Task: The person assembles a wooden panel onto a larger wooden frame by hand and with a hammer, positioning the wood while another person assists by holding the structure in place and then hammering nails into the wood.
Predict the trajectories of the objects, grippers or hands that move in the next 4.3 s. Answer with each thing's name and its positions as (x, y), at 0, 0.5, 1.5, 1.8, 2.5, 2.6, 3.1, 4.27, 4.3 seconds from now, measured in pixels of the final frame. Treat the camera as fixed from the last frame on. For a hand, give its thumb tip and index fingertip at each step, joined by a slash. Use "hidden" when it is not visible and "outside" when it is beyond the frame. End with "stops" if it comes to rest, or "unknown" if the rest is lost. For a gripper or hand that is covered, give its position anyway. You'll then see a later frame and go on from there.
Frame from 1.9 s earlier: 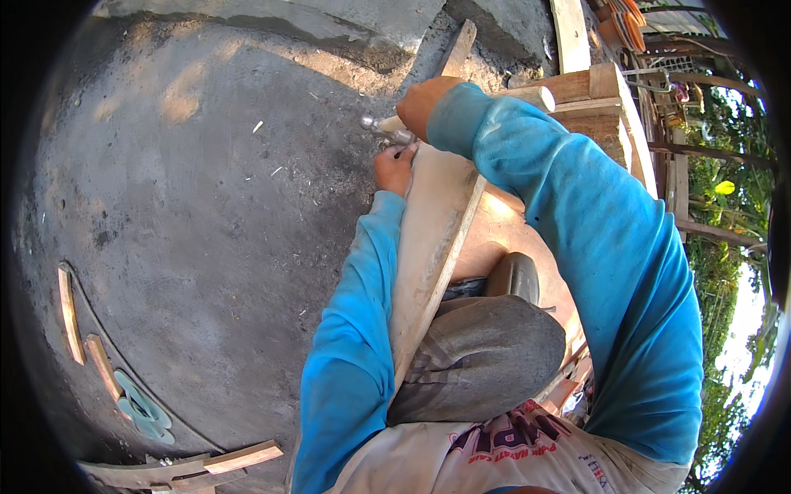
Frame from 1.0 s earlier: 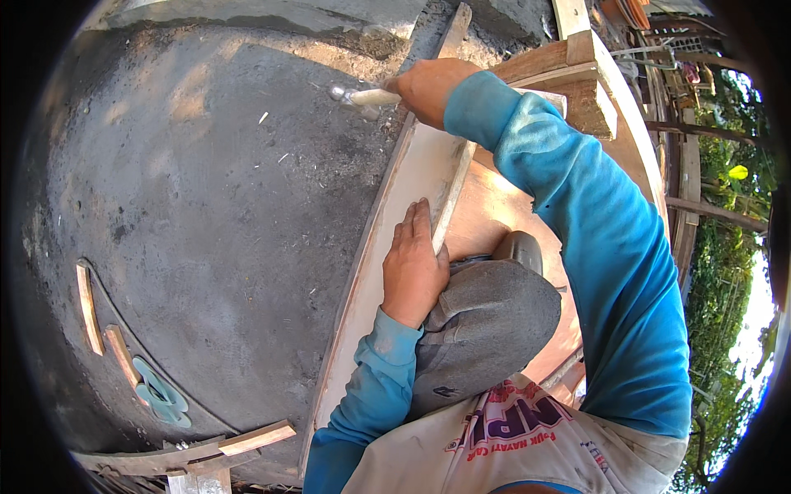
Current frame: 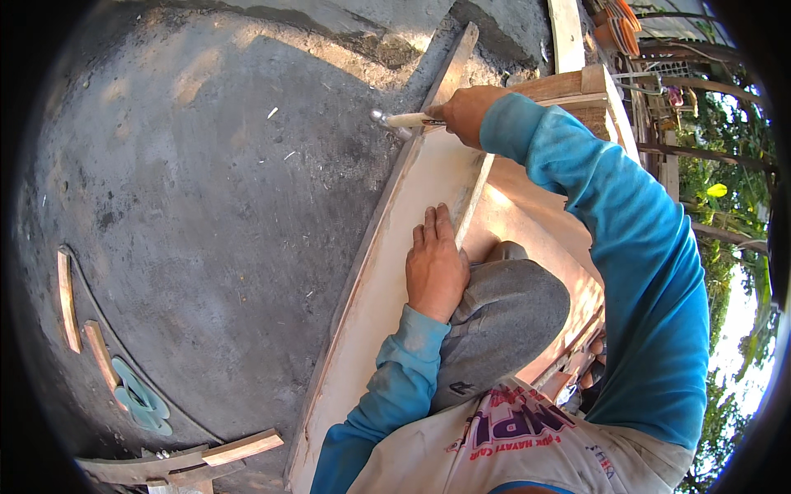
ball-peen hammer with pale handle: (420, 120) (406, 99) (347, 42) (405, 107) (402, 77) (426, 112) (412, 110) hidden hidden
left hand: (455, 247)/(441, 206) (453, 247)/(439, 206) (451, 247)/(432, 206) (457, 247)/(438, 208) (458, 248)/(439, 209) (461, 246)/(442, 206) (460, 248)/(441, 208) (490, 244)/(491, 215) (495, 250)/(498, 226)
right hand: (452, 118)/(428, 105) (445, 102)/(415, 83) (414, 76)/(384, 54) (439, 104)/(410, 93) (449, 101)/(426, 87) (457, 104)/(433, 95) (442, 103)/(410, 92) (651, 172)/(658, 172) (647, 175)/(652, 176)

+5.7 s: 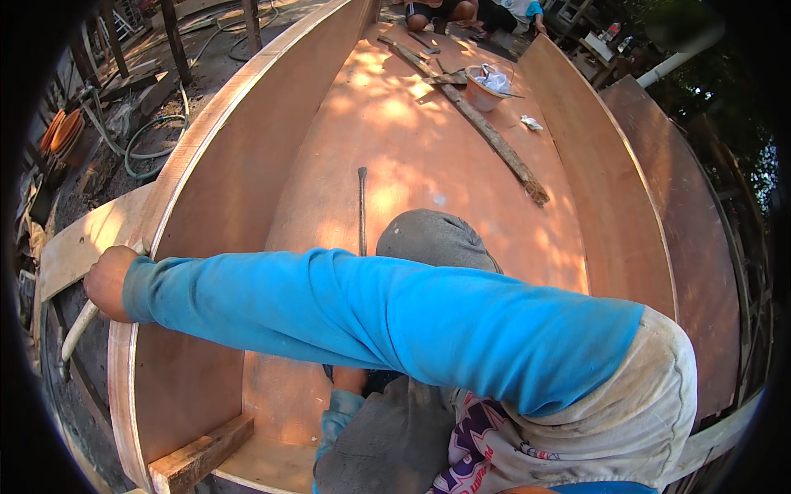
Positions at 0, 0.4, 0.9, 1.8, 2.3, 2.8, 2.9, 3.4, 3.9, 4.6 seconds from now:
ball-peen hammer with pale handle: (84, 317) (95, 284) (66, 392) outside outside outside outside outside outside (130, 445)
small metal nail: hidden (280, 393) (227, 456) (226, 448) (226, 449) (227, 446) (226, 447) (225, 442) hidden hidden
left hand: (357, 351)/(362, 342) (282, 399)/(279, 396) (221, 453)/(219, 449) (215, 443)/(215, 438) (214, 443)/(214, 438) (214, 441)/(213, 435) (215, 441)/(214, 436) (215, 437)/(215, 430) (204, 434)/(197, 419) (127, 446)/(115, 427)
right hand: (115, 302)/(114, 291) (111, 284)/(115, 257) (87, 401)/(68, 369) outside outside outside outside outside outside (168, 455)/(142, 425)

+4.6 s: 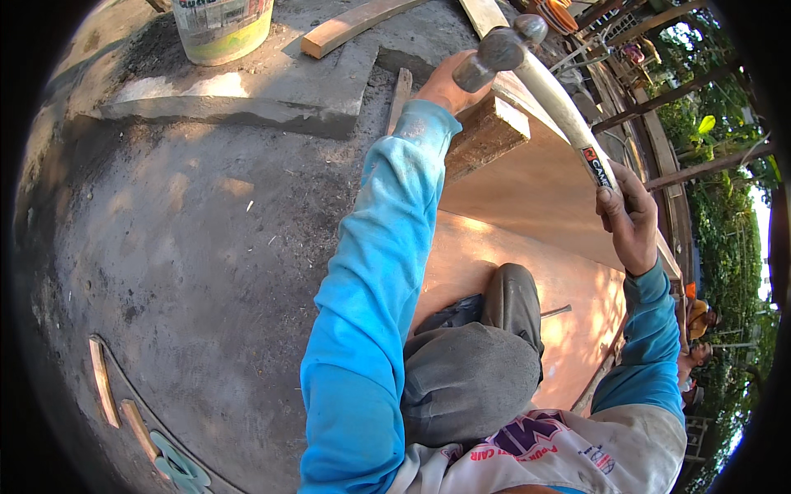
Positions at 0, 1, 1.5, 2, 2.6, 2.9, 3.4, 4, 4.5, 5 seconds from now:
ball-peen hammer with pale handle: (571, 123) (413, 83) (401, 131) (386, 116) (301, 67) (342, 93) (290, 65) (331, 104) (407, 127) hidden
left hand: (491, 75)/(484, 62) (538, 72)/(519, 56) (561, 76)/(543, 55) (563, 76)/(545, 51) (552, 69)/(534, 41) (559, 71)/(542, 41) (552, 70)/(536, 39) (551, 79)/(537, 61) (539, 81)/(525, 74) (524, 85)/(518, 79)
right hand: (603, 190)/(602, 168) (479, 91)/(459, 59) (443, 112)/(412, 101) (431, 94)/(400, 84) (377, 84)/(341, 69) (383, 77)/(374, 62) (377, 64)/(349, 49) (390, 106)/(362, 90) (429, 99)/(401, 89) (567, 59)/(574, 46)

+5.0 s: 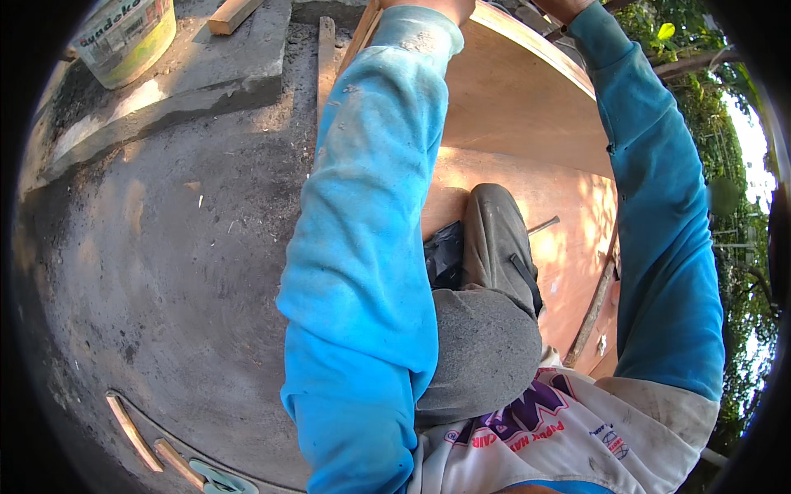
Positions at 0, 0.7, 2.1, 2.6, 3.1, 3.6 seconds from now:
ball-peen hammer with pale handle: hidden hidden outside outside (274, 19) (283, 83)
small metal nail: hidden hidden (459, 184) (299, 163) (315, 144) (320, 141)
left hand: outside (456, 262)/(456, 262) (454, 184)/(449, 179) (304, 157)/(306, 152) (325, 133)/(326, 130) (333, 129)/(333, 126)
right hand: outside outside (535, 12)/(539, 6) outside outside (328, 49)/(311, 42)

